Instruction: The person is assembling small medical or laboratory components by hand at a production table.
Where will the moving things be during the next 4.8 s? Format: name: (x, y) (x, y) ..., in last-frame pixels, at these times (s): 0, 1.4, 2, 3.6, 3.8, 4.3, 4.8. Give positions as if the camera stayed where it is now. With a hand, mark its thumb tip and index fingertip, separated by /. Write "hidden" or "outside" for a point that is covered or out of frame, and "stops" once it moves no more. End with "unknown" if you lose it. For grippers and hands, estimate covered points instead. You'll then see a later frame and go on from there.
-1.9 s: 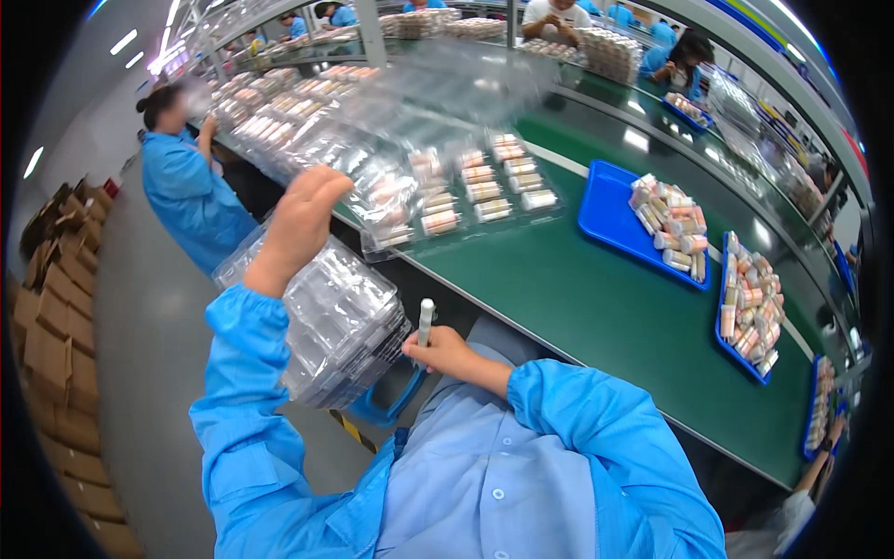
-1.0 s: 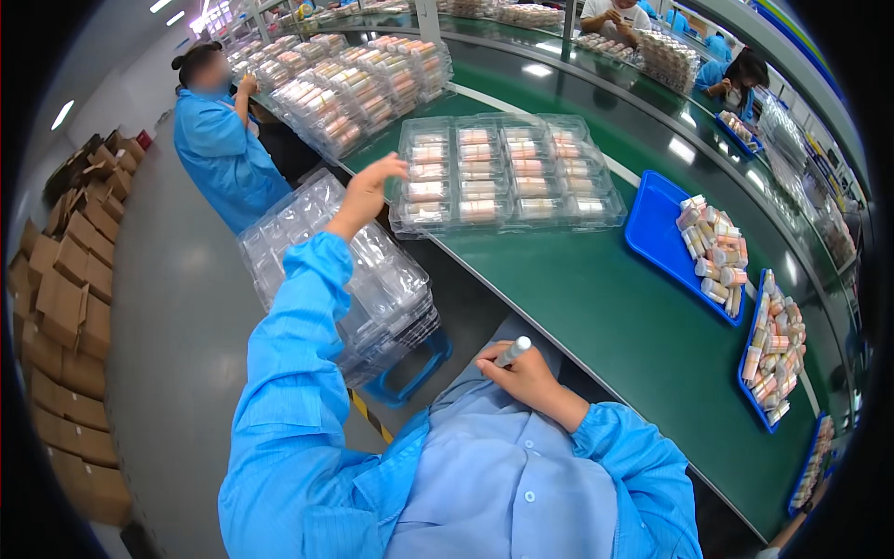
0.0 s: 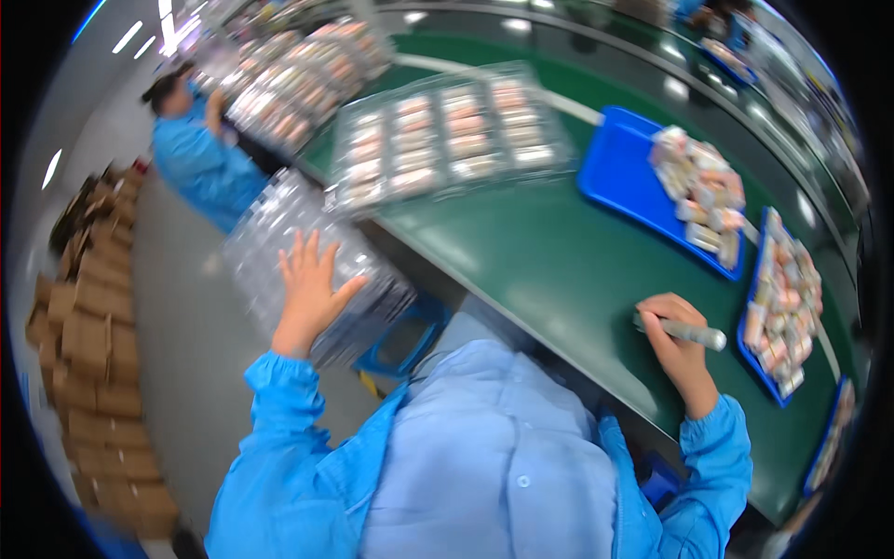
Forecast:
tape-wrapped hand tool: (682, 331) (641, 306) (654, 264) (670, 311) (668, 303) stops
rubber-banded bundle of small tubes: hidden (626, 216) (558, 242) (599, 300) stops
left hand: (358, 277)/(340, 248) (626, 226)/(633, 189) (563, 264)/(564, 227) (597, 312)/(614, 278) (596, 312)/(612, 278) (601, 312)/(611, 267) (593, 317)/(616, 260)
right hand: (644, 313)/(646, 312) (659, 312)/(667, 291) (626, 248)/(627, 252) (623, 290)/(634, 290) (622, 287)/(633, 288) (625, 285)/(633, 290) (630, 283)/(637, 286)

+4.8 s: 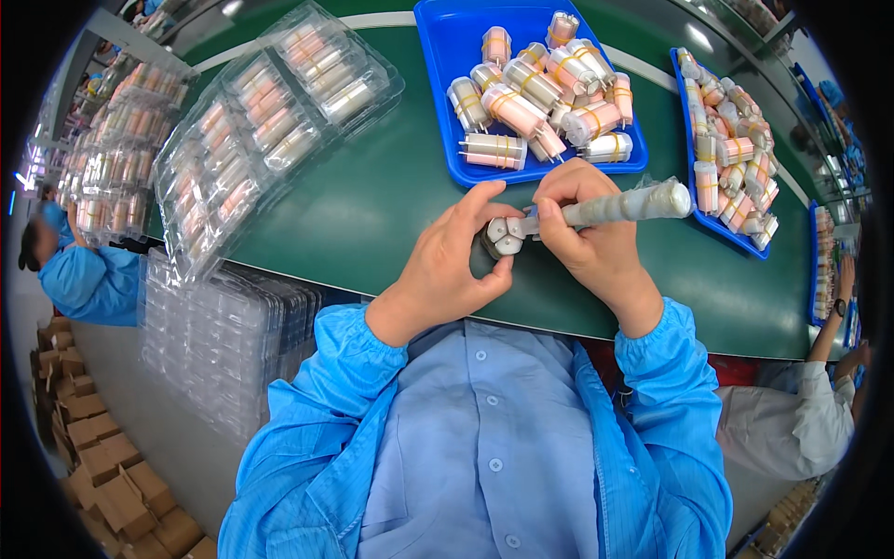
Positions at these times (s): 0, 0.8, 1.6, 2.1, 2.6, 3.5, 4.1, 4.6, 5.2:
tape-wrapped hand tool: (603, 210) (605, 210) (638, 178) (637, 176) (636, 180) (637, 185) (645, 189) (618, 218) (610, 210)
rubber-banded bundle of small tubes: (503, 238) (502, 238) (485, 227) (483, 227) (468, 228) (350, 87) stops
rubber-banded bundle of small tubes: (493, 151) (493, 151) (493, 151) (493, 151) (493, 151) (502, 151) (489, 186) (520, 229) (520, 229)
left hand: (506, 258)/(504, 183) (500, 259)/(506, 185) (490, 225)/(471, 174) (480, 223)/(477, 181) (476, 252)/(476, 190) (493, 158)/(487, 125) (491, 203)/(488, 156) (529, 247)/(527, 207) (524, 246)/(524, 194)
right hand: (534, 206)/(546, 206) (535, 205)/(550, 205) (576, 167)/(575, 173) (579, 161)/(579, 170) (577, 167)/(578, 172) (571, 176)/(577, 184) (578, 177)/(584, 182) (553, 205)/(567, 209) (547, 206)/(563, 210)

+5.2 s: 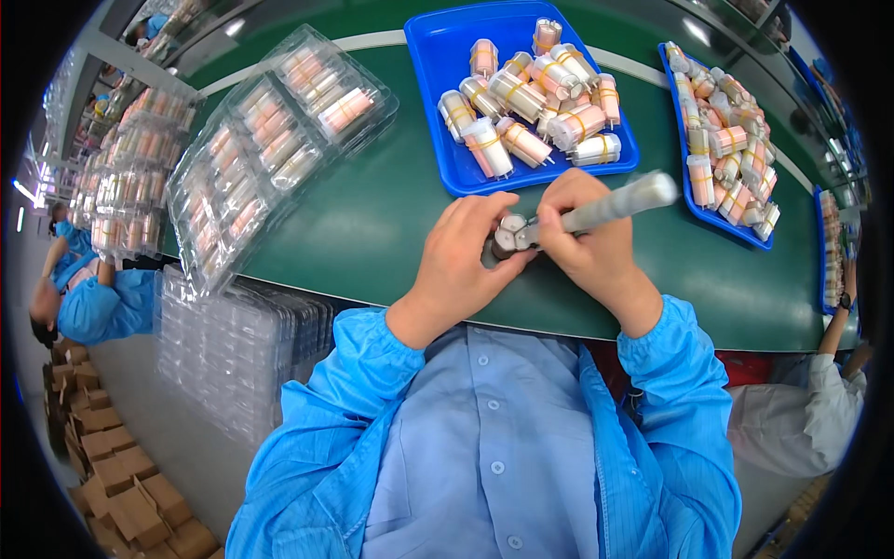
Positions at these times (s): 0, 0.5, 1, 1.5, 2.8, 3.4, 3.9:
tape-wrapped hand tool: (598, 211) (596, 212) (610, 199) (583, 207) (629, 199) (593, 208) (626, 198)
rubber-banded bundle of small tubes: (511, 235) (510, 240) (506, 236) (505, 237) (365, 187) stops
rubber-banded bundle of small tubes: (486, 147) (486, 147) (486, 147) (486, 147) (515, 236) stops
right hand: (536, 211)/(552, 214) (533, 212)/(546, 212) (540, 204)/(550, 204) (523, 213)/(537, 212) (558, 192)/(570, 197) (534, 213)/(548, 211) (549, 201)/(563, 202)

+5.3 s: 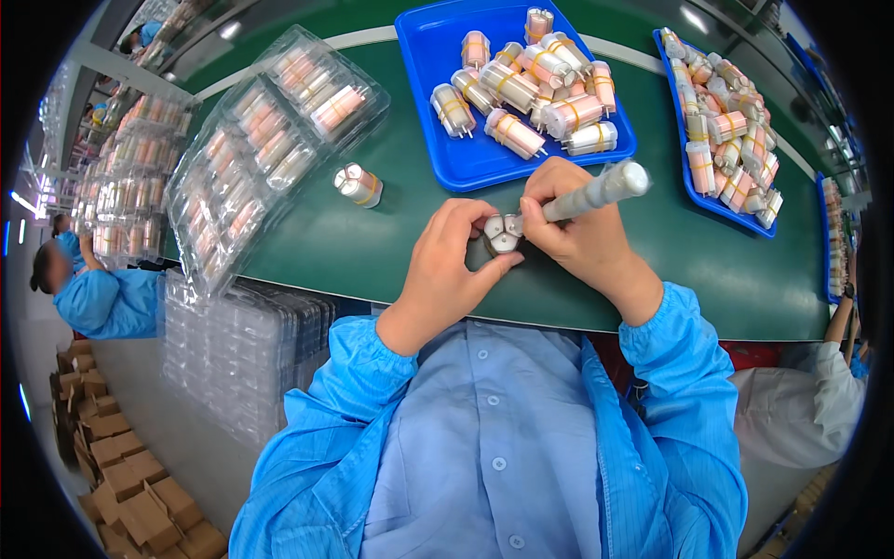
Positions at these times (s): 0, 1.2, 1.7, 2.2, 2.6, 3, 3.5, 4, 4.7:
tape-wrapped hand tool: (580, 200) (607, 187) (594, 209) (594, 207) (591, 186) (605, 192) (602, 182) (604, 203) (604, 191)
rubber-banded bundle of small tubes: (359, 184) (356, 162) (343, 136) (331, 110) (320, 86) stops
rubber-banded bundle of small tubes: (501, 235) (344, 187) (330, 147) (317, 106) (307, 71) stops
rubber-banded bundle of small tubes: (451, 109) (451, 109) (451, 109) (451, 109) (444, 94) (478, 193) (500, 228) stops
left hand: (508, 257)/(492, 194) (363, 178)/(337, 136) (307, 58)/(309, 23) (393, 75)/(387, 66) (461, 127)/(457, 99) (462, 184)/(472, 168) (522, 253)/(496, 173) (524, 254)/(511, 211) (511, 248)/(503, 187)
right hand: (523, 205)/(535, 204) (548, 182)/(558, 186) (535, 195)/(550, 199) (536, 193)/(553, 194) (534, 184)/(550, 186) (541, 183)/(557, 185) (544, 177)/(557, 180) (537, 201)/(551, 205) (535, 194)/(550, 198)

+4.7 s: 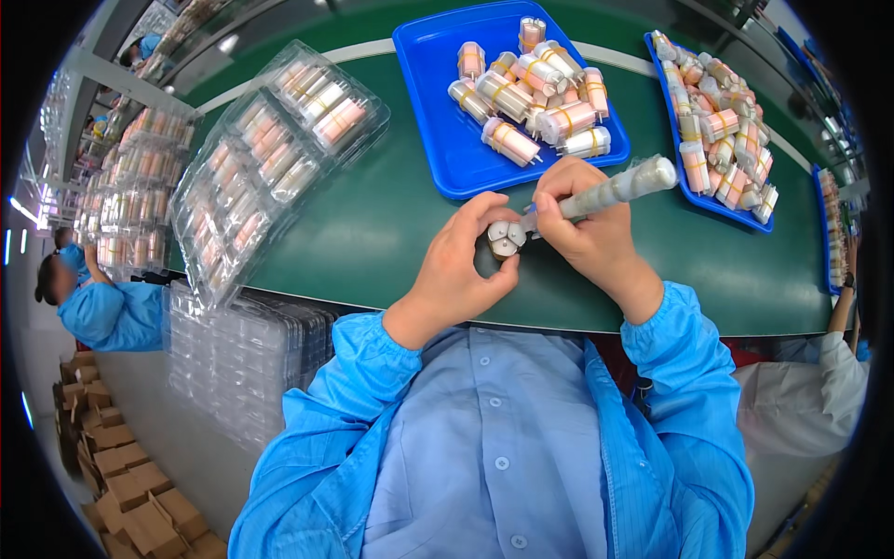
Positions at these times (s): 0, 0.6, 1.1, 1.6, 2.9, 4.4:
tape-wrapped hand tool: (599, 196) (588, 204) (584, 208) (634, 164) (612, 190) (604, 195)
rubber-banded bundle of small tubes: (506, 239) (506, 237) (505, 236) (437, 214) (358, 199) (358, 199)
rubber-banded bundle of small tubes: (503, 95) (503, 95) (503, 95) (503, 95) (501, 223) (506, 234)
left hand: (512, 254)/(502, 195) (510, 247)/(499, 186) (508, 255)/(506, 193) (423, 219)/(414, 176) (504, 245)/(506, 201) (511, 255)/(503, 191)
right hand: (533, 200)/(548, 204) (531, 209)/(543, 209) (523, 209)/(538, 209) (573, 154)/(574, 161) (552, 190)/(562, 195) (537, 197)/(551, 199)

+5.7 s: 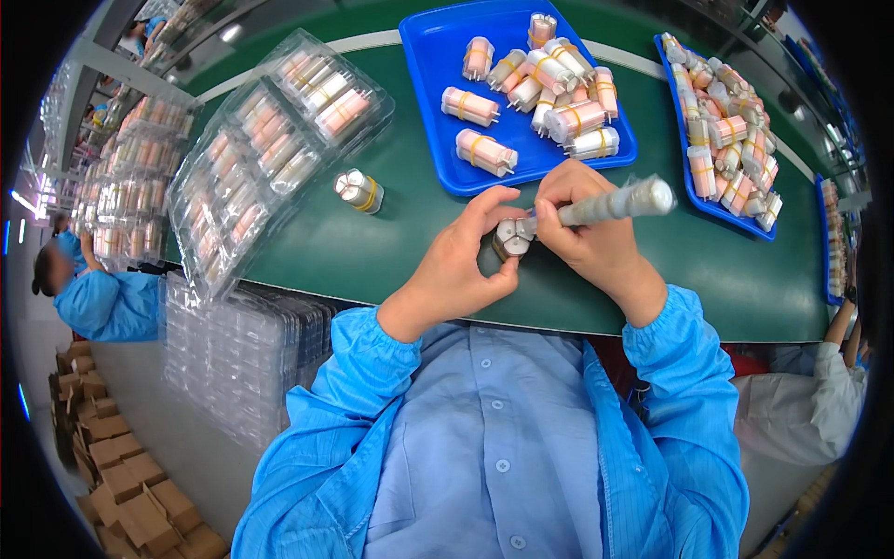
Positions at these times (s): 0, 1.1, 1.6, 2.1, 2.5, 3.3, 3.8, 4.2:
tape-wrapped hand tool: (598, 210) (623, 183) (616, 189) (614, 208) (610, 219) (645, 181) (604, 205) (588, 212)
rubber-banded bundle of small tubes: (360, 191) (360, 191) (279, 83) (288, 40) (291, 46) (297, 62) stops
rubber-banded bundle of small tubes: (511, 239) (341, 225) (268, 105) (289, 71) (301, 52) (284, 54) stops
rubber-banded bundle of small tubes: (486, 152) (486, 152) (486, 152) (486, 152) (486, 152) (509, 194) (509, 233) (510, 234)
left hand: (514, 262)/(513, 191) (359, 227)/(318, 188) (295, 101)/(276, 70) (301, 34)/(294, 14) (311, 16)/(310, 16) (519, 225)/(519, 166) (512, 253)/(517, 204) (515, 251)/(519, 197)
right hand: (531, 207)/(549, 207) (563, 176)/(569, 185) (562, 183)/(571, 189) (557, 192)/(568, 190) (551, 197)/(564, 197) (585, 167)/(590, 174) (538, 198)/(552, 200) (525, 208)/(541, 208)

